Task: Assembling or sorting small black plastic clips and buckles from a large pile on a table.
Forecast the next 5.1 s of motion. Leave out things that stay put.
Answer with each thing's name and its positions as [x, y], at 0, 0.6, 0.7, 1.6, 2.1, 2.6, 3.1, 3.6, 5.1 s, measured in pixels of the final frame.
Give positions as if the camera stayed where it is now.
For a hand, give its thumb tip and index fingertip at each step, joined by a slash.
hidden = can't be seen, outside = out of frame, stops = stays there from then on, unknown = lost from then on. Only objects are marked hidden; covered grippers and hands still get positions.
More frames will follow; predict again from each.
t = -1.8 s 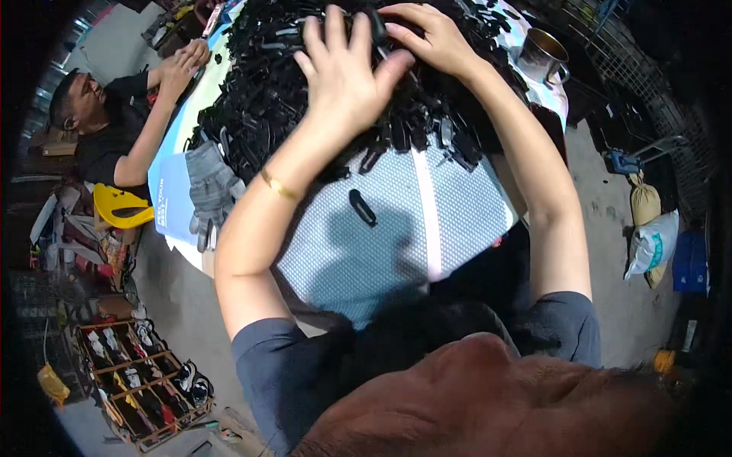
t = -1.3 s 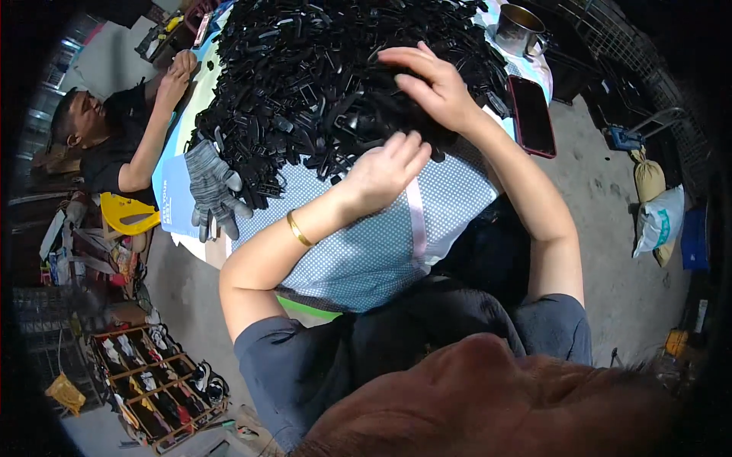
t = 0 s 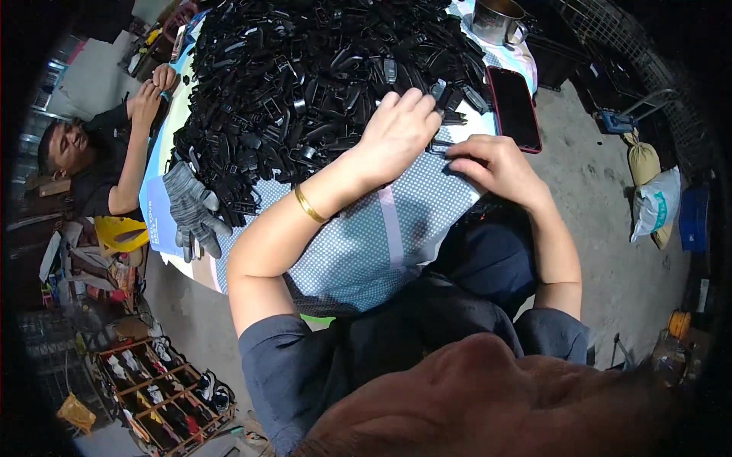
black plastic clip: hidden [411, 120] [412, 124] [427, 147] [417, 216] stops
black plastic clip: hidden hidden hidden hidden hidden [436, 112] [439, 128] [441, 146] [466, 185]
left hand: [422, 136]/[426, 125] [398, 113]/[409, 104] [396, 120]/[407, 107] [415, 147]/[431, 131] [436, 207]/[437, 184] [425, 139]/[425, 120] [433, 140]/[435, 116] [424, 139]/[436, 128] [428, 115]/[428, 95]
right hand: [457, 168]/[458, 154] [429, 111]/[417, 113] [424, 120]/[414, 120] [420, 162]/[425, 149] [462, 167]/[452, 147] [465, 142]/[455, 128] [450, 136]/[448, 121] [435, 165]/[435, 151] [450, 120]/[441, 113]

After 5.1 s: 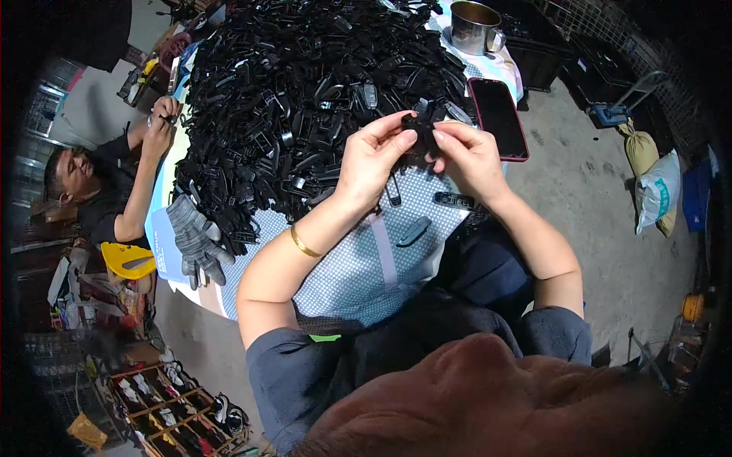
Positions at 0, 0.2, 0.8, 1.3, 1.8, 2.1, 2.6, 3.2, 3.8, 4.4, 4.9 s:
black plastic clip: [420, 130] [418, 137] [424, 150] [426, 199] stops
black plastic clip: hidden hidden hidden [371, 94] [369, 90] [372, 105] [384, 121] [401, 124] [411, 133] hidden hidden
left hand: [410, 135]/[410, 115] [405, 133]/[412, 117] [413, 144]/[423, 127] [426, 179]/[428, 162] [416, 131]/[407, 119] [381, 112]/[366, 91] [385, 133]/[388, 107] [396, 138]/[398, 119] [401, 137]/[403, 113] [430, 248]/[435, 227] [438, 181]/[436, 168]
right hand: [433, 138]/[424, 131] [433, 139]/[426, 132] [418, 168]/[420, 151] [448, 148]/[446, 128] [447, 163]/[450, 147] [430, 168]/[419, 155] [421, 124]/[420, 111] [417, 141]/[414, 113] [414, 138]/[419, 116] [397, 195]/[397, 172] [435, 136]/[424, 111]

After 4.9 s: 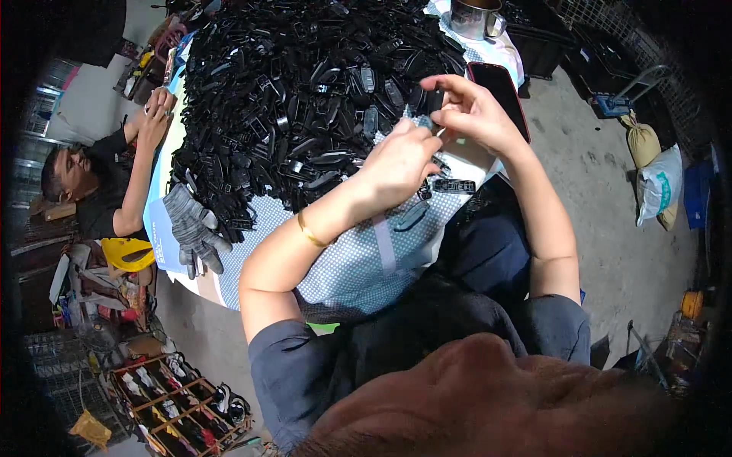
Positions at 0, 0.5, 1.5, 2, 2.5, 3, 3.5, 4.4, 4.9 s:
black plastic clip: hidden [409, 116] [414, 119] [413, 132] [424, 168] [418, 208] stops
black plastic clip: hidden hidden hidden hidden hidden [374, 131] [369, 132] [382, 125] [393, 141]
left hand: [438, 165]/[436, 152] [405, 121]/[403, 103] [408, 125]/[408, 100] [401, 127]/[412, 112] [421, 176]/[423, 145] [355, 123]/[367, 114] [369, 133]/[354, 101] [373, 130]/[378, 109] [377, 136]/[388, 121]
right hand: [435, 119]/[423, 95] [419, 138]/[417, 111] [417, 122]/[422, 110] [416, 151]/[415, 131] [422, 114]/[416, 100] [385, 142]/[381, 118] [416, 141]/[406, 117] [390, 136]/[393, 122] [386, 163]/[394, 147]

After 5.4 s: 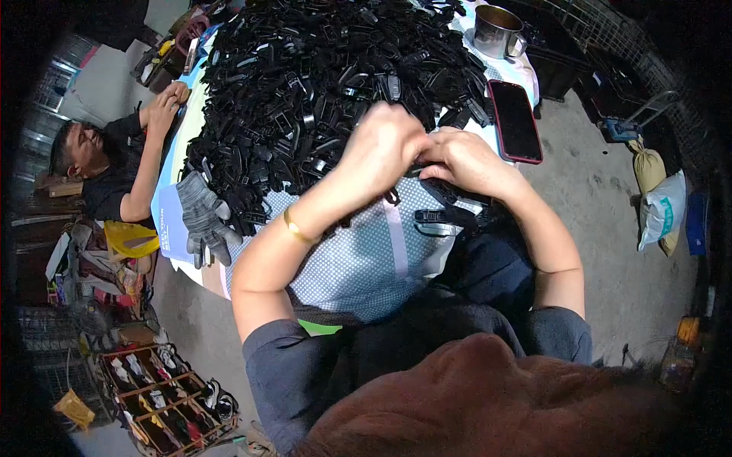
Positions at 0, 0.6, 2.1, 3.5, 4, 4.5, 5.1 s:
black plastic clip: hidden hidden [418, 126] [429, 202] stops
left hand: [430, 142]/[420, 138] [398, 88]/[385, 74] [407, 121]/[415, 105] [408, 119]/[409, 97] [405, 123]/[408, 105] [406, 128]/[409, 105] [404, 124]/[414, 108]
right hand: [429, 174]/[429, 163] [438, 138]/[428, 111] [414, 144]/[413, 125] [448, 124]/[440, 95] [429, 115]/[420, 110] [427, 123]/[422, 119] [407, 147]/[411, 130]

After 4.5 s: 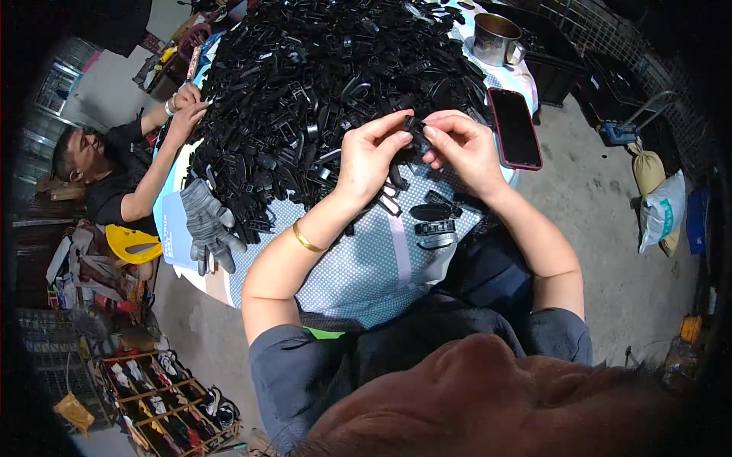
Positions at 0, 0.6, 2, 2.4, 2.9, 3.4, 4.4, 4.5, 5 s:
black plastic clip: [415, 130] [415, 137] [433, 232] stops
black plastic clip: hidden hidden [417, 125] [416, 129] [421, 132] [415, 140] [426, 217] stops
black plastic clip: hidden hidden hidden hidden hidden hidden [441, 113] [433, 111] [423, 119]
left hand: [406, 137]/[409, 114] [405, 133]/[414, 117] [408, 139]/[398, 127] [412, 141]/[412, 120] [414, 131]/[416, 113] [409, 139]/[418, 127] [427, 124]/[430, 109] [420, 122]/[422, 105] [416, 128]/[418, 108]
right hand: [427, 132]/[422, 128] [408, 157]/[411, 139] [443, 131]/[431, 124] [433, 133]/[421, 127] [425, 141]/[429, 111] [413, 170]/[412, 149] [461, 108]/[460, 84] [445, 120]/[441, 98] [430, 139]/[435, 121]

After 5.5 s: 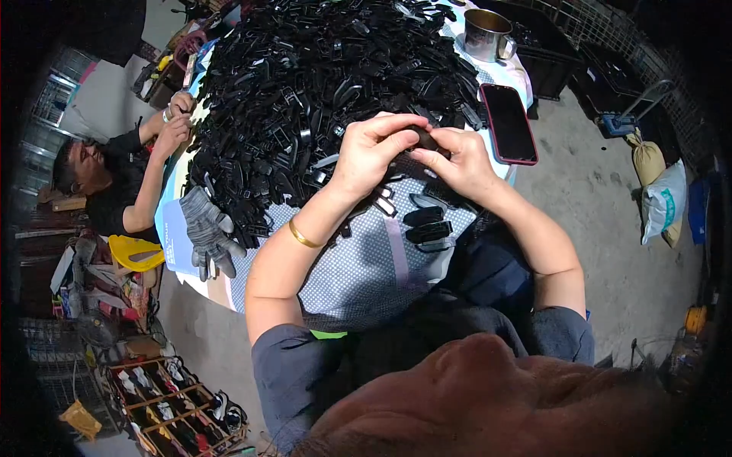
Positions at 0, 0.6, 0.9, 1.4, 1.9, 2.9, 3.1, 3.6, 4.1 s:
black plastic clip: hidden hidden hidden [415, 118] [414, 123] [417, 127] [418, 134] [449, 191] [449, 191]
left hand: [410, 135]/[420, 121] [429, 178]/[427, 162] [402, 143]/[409, 129] [410, 132]/[406, 119] [403, 135]/[403, 110] [404, 122]/[413, 108] [405, 127]/[416, 114] [434, 171]/[442, 149] [407, 133]/[410, 119]
right hand: [415, 157]/[421, 141] [410, 146]/[417, 135] [435, 132]/[444, 128] [445, 112]/[440, 109] [432, 123]/[419, 107] [417, 150]/[419, 139] [415, 155]/[418, 140] [462, 128]/[448, 118] [422, 172]/[415, 157]

